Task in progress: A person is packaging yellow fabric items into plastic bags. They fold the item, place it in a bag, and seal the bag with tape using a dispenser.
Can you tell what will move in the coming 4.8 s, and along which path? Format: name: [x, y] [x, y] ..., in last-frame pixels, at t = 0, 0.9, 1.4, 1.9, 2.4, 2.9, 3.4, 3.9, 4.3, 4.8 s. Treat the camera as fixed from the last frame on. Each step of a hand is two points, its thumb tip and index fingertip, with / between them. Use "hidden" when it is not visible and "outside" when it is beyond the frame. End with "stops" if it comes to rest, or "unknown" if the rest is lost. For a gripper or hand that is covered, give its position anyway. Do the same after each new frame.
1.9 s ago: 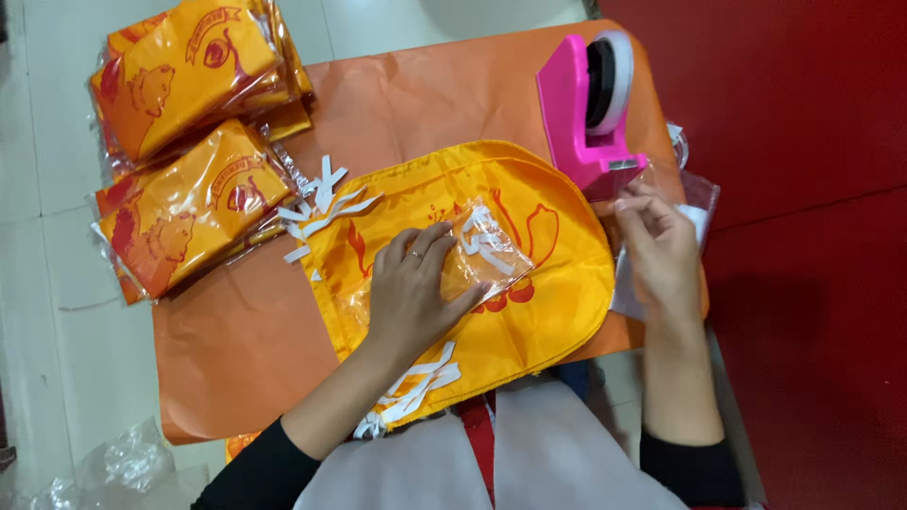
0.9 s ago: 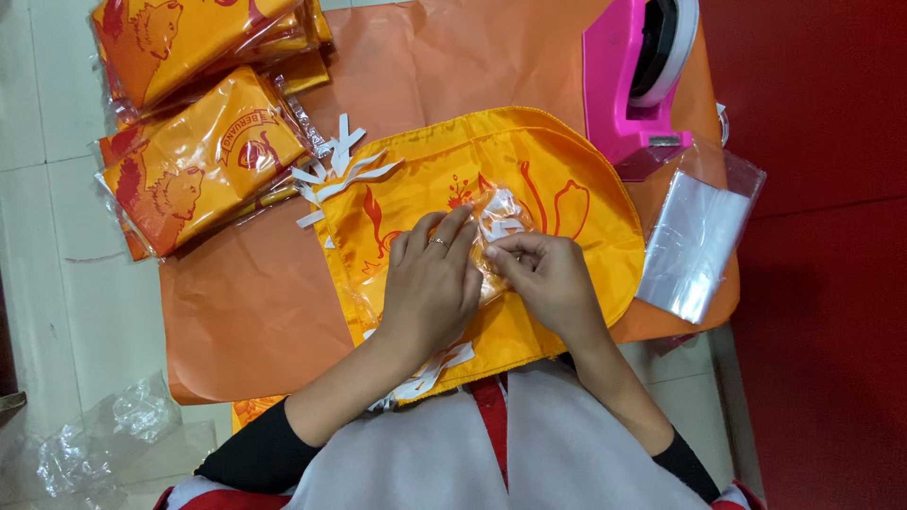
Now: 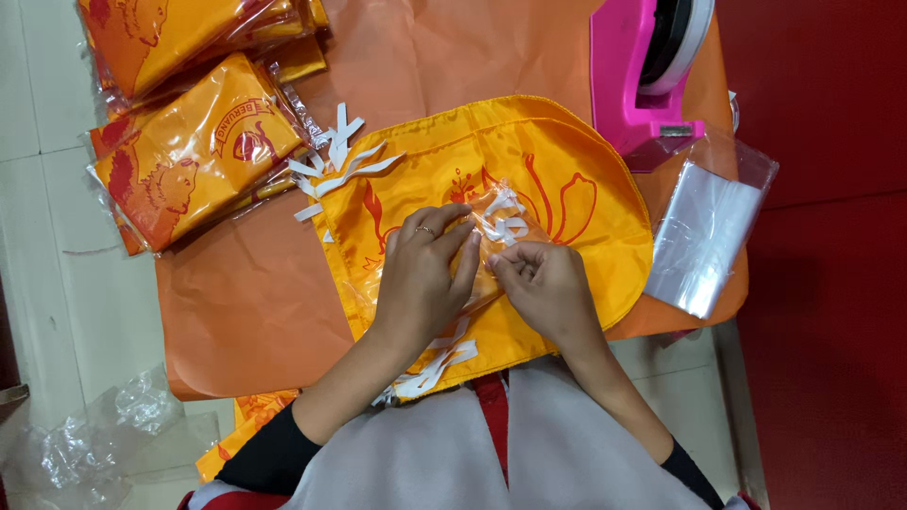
yellow fabric packet in clear plastic: [451, 264] [452, 263] [458, 269] [435, 272] [177, 138] [186, 144] stops
yellow printed fabric pennant with white ties: [489, 244] [489, 244] [489, 244] [489, 244] [489, 244] [489, 244] [491, 251] [574, 180] [483, 243] [478, 252]
left hand: [475, 240]/[476, 224] [468, 240]/[471, 232] [472, 236]/[471, 230] [414, 247]/[422, 223] [221, 189]/[215, 166] [388, 217]/[397, 212] [491, 173]/[500, 175] [495, 85]/[493, 83] [467, 355]/[466, 325] [420, 314]/[416, 293]
right hand: [502, 263]/[493, 273] [497, 253]/[511, 283] [525, 244]/[556, 228] [537, 247]/[540, 219] [555, 261]/[545, 247] [508, 280]/[538, 286] [521, 301]/[545, 301] [600, 367]/[637, 354] [478, 364]/[481, 354] [555, 295]/[545, 268]

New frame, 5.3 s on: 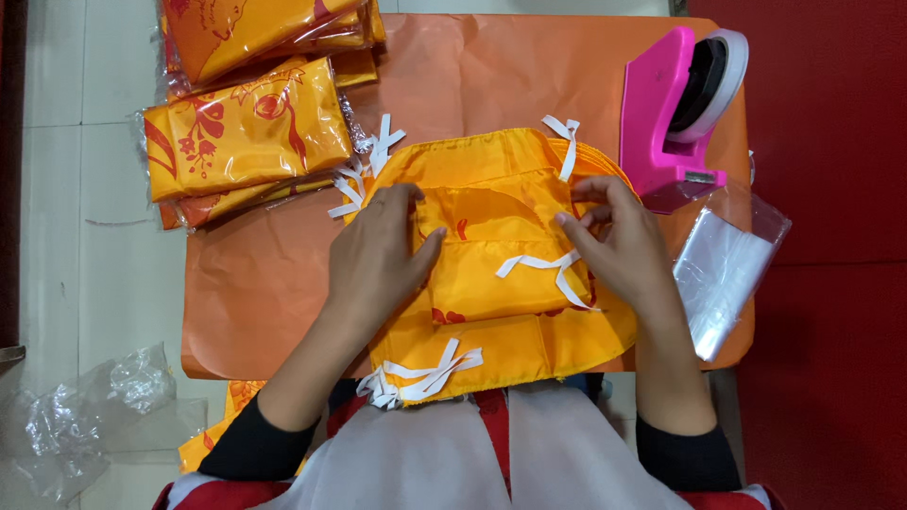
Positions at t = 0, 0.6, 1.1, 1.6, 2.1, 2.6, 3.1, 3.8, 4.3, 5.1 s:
yellow printed fabric pennant with white ties: [503, 255] [507, 252] [514, 279] [502, 288] [499, 288] [508, 290] [509, 219] [495, 239] stops
pack of clear plastic bags: [726, 278] [726, 278] [726, 278] [726, 278] [726, 278] [726, 278] [726, 278] [726, 278] [737, 268] [746, 265]
left hand: [434, 234]/[417, 197] [428, 223]/[439, 191] [430, 276]/[451, 276] [443, 281]/[447, 283] [452, 272]/[432, 291] [449, 276]/[453, 249] [465, 254]/[462, 261] [462, 270]/[464, 269] [669, 327]/[714, 290] [689, 306]/[719, 300]
right hand: [561, 221]/[576, 191] [560, 194]/[590, 137] [593, 241]/[575, 232] [515, 269]/[506, 232] [502, 292]/[499, 236] [552, 259]/[540, 219] [566, 250]/[562, 256] [655, 288]/[657, 251] [698, 338]/[708, 328] [734, 327]/[736, 327]

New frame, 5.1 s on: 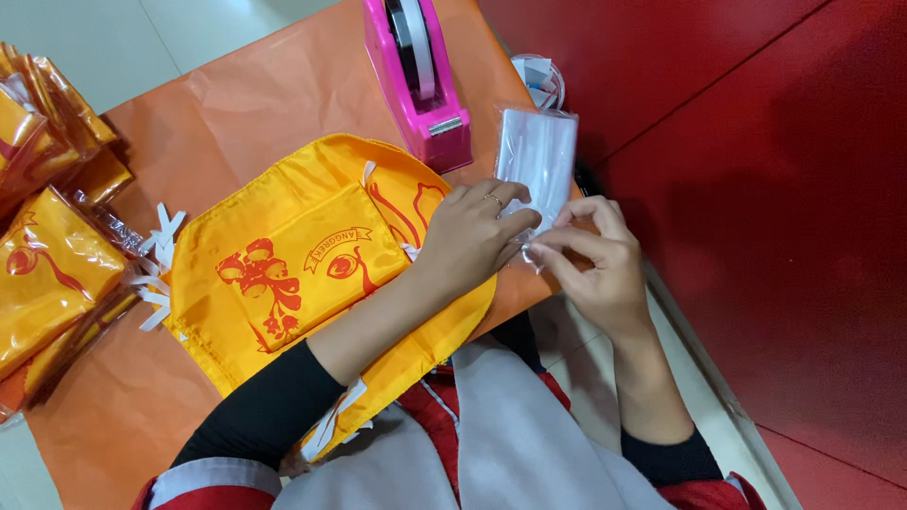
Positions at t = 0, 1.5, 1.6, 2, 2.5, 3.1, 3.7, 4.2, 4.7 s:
yellow printed fabric pennant with white ties: [315, 268] [315, 268] [315, 268] [315, 268] [315, 268] [300, 268] [323, 270] [323, 284] [343, 287]
clear plastic bag: hidden hidden outside [208, 345] [213, 352] [116, 373] [44, 378] [58, 368] [71, 365]
pack of clear plastic bags: [536, 177] [521, 173] [514, 185] stops
right hand: [534, 244]/[534, 244] [435, 244]/[426, 237] [396, 278]/[385, 276] [285, 356]/[281, 341] [302, 324]/[308, 313] [251, 273]/[224, 245] [288, 276]/[251, 260] [277, 288]/[273, 301] [300, 332]/[292, 308]

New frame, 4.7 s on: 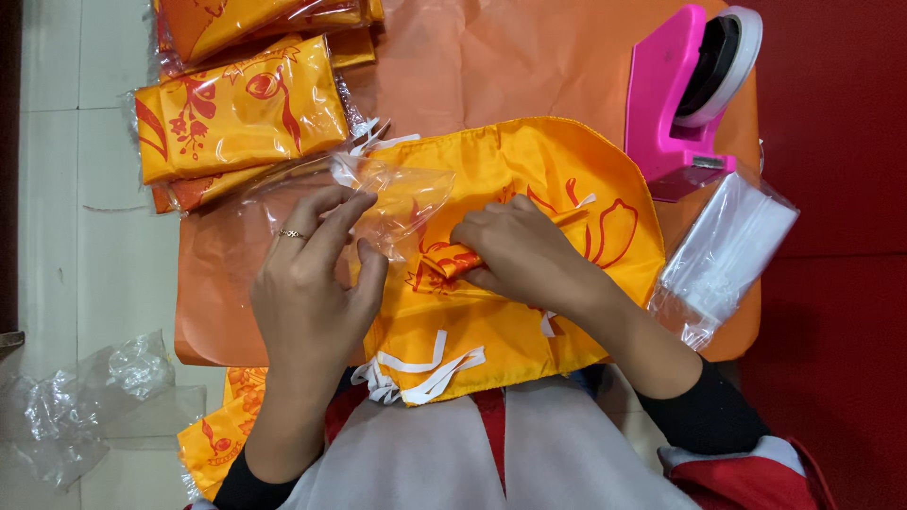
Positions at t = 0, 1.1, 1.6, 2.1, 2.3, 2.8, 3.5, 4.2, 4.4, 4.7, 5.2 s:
yellow printed fabric pennant with white ties: [496, 255] [543, 266] [544, 275] [542, 274] [539, 276] [538, 266] [524, 271] [519, 271] [516, 271] [510, 266] [513, 253]
clear plastic bag: [340, 215] [384, 228] [430, 184] [431, 183] [443, 176] [433, 191] [387, 247] [382, 249] [396, 236] [396, 236] [403, 231]
left hand: [359, 243]/[370, 198] [453, 269]/[492, 212] [507, 265]/[546, 233] [512, 282]/[546, 257] [488, 284]/[477, 276] [488, 290]/[489, 285] [492, 223]/[495, 217] [496, 243]/[497, 237] [505, 241]/[507, 235] [511, 249]/[513, 238] [501, 253]/[527, 198]
right hand: [464, 278]/[469, 254] [507, 254]/[505, 234] [518, 249]/[524, 247] [522, 245]/[500, 220] [515, 247]/[507, 235] [512, 239]/[514, 231] [542, 259]/[533, 244] [540, 263]/[527, 249] [527, 264]/[517, 245] [544, 268]/[529, 255] [539, 265]/[558, 196]

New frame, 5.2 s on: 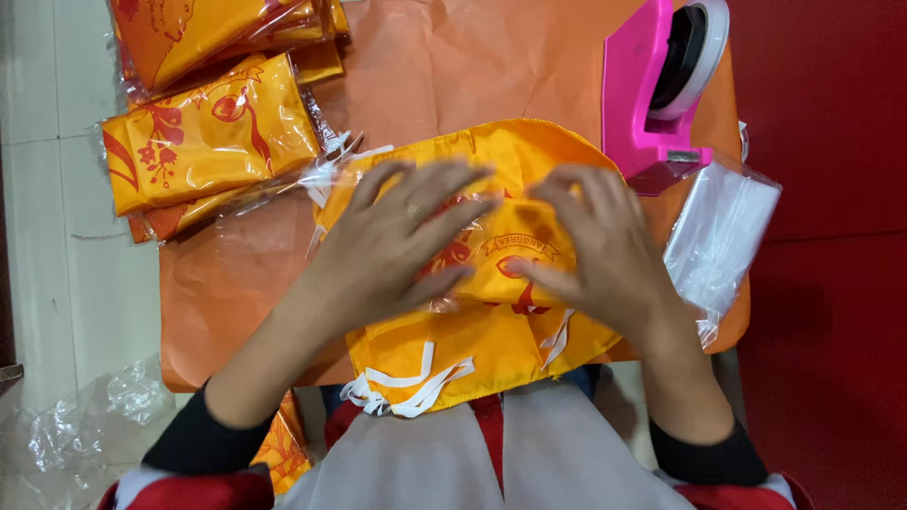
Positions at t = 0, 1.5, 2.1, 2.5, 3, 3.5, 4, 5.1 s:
yellow printed fabric pennant with white ties: [489, 259] [457, 260] [440, 245] [449, 254] [452, 253] [458, 246] [460, 242] [444, 232]
clear plastic bag: [368, 248] [392, 257] [455, 262] [464, 261] [471, 257] [486, 254] [484, 252] [472, 239]
left hand: [471, 262]/[491, 207] [487, 295]/[520, 264] [539, 367]/[587, 358] [425, 264]/[427, 210] [442, 274]/[439, 211] [535, 338]/[551, 257] [532, 335]/[548, 253] [523, 311]/[524, 233]
right hand: [513, 271]/[527, 200] [519, 286]/[506, 289] [500, 319]/[472, 271] [504, 298]/[461, 267] [560, 288]/[555, 278] [548, 277]/[536, 272] [535, 291]/[522, 285] [559, 312]/[558, 254]

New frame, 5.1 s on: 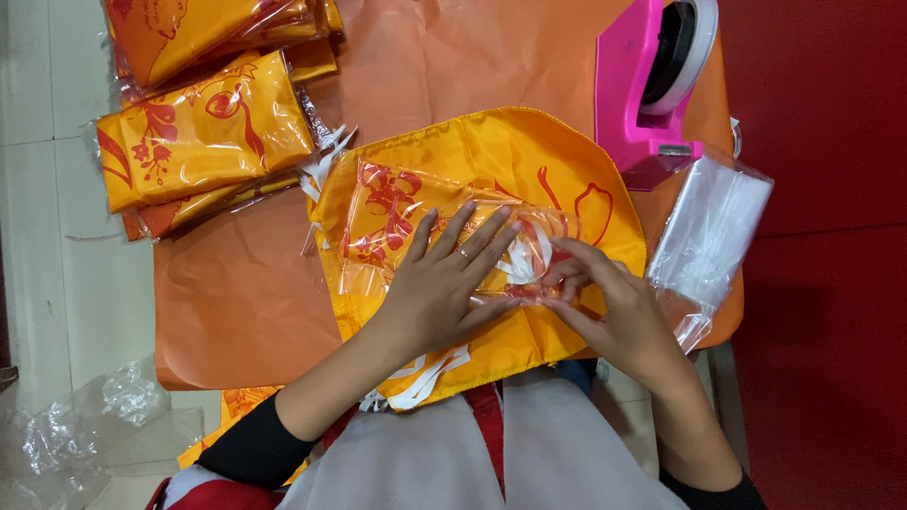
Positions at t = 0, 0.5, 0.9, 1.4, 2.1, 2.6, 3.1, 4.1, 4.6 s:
yellow printed fabric pennant with white ties: [437, 227] [435, 229] [451, 233] [411, 331] [417, 282] [428, 286] [428, 270] [442, 284] [440, 289]
clear plastic bag: [465, 234] [468, 238] [484, 239] [454, 324] [450, 282] [456, 280] [460, 259] [460, 278] [462, 290]
left hand: [516, 304]/[516, 227] [487, 308]/[526, 241] [423, 283]/[422, 279] [324, 276]/[319, 261] [365, 247]/[371, 222] [359, 242]/[361, 239] [395, 238]/[387, 185] [364, 252]/[363, 224] [365, 240]/[356, 248]
right hand: [552, 306]/[550, 247] [560, 307]/[585, 258] [565, 279]/[566, 277] [658, 262]/[659, 267] [529, 230]/[527, 204] [570, 232]/[576, 230] [592, 244]/[606, 206] [537, 225]/[535, 217] [541, 244]/[540, 250]

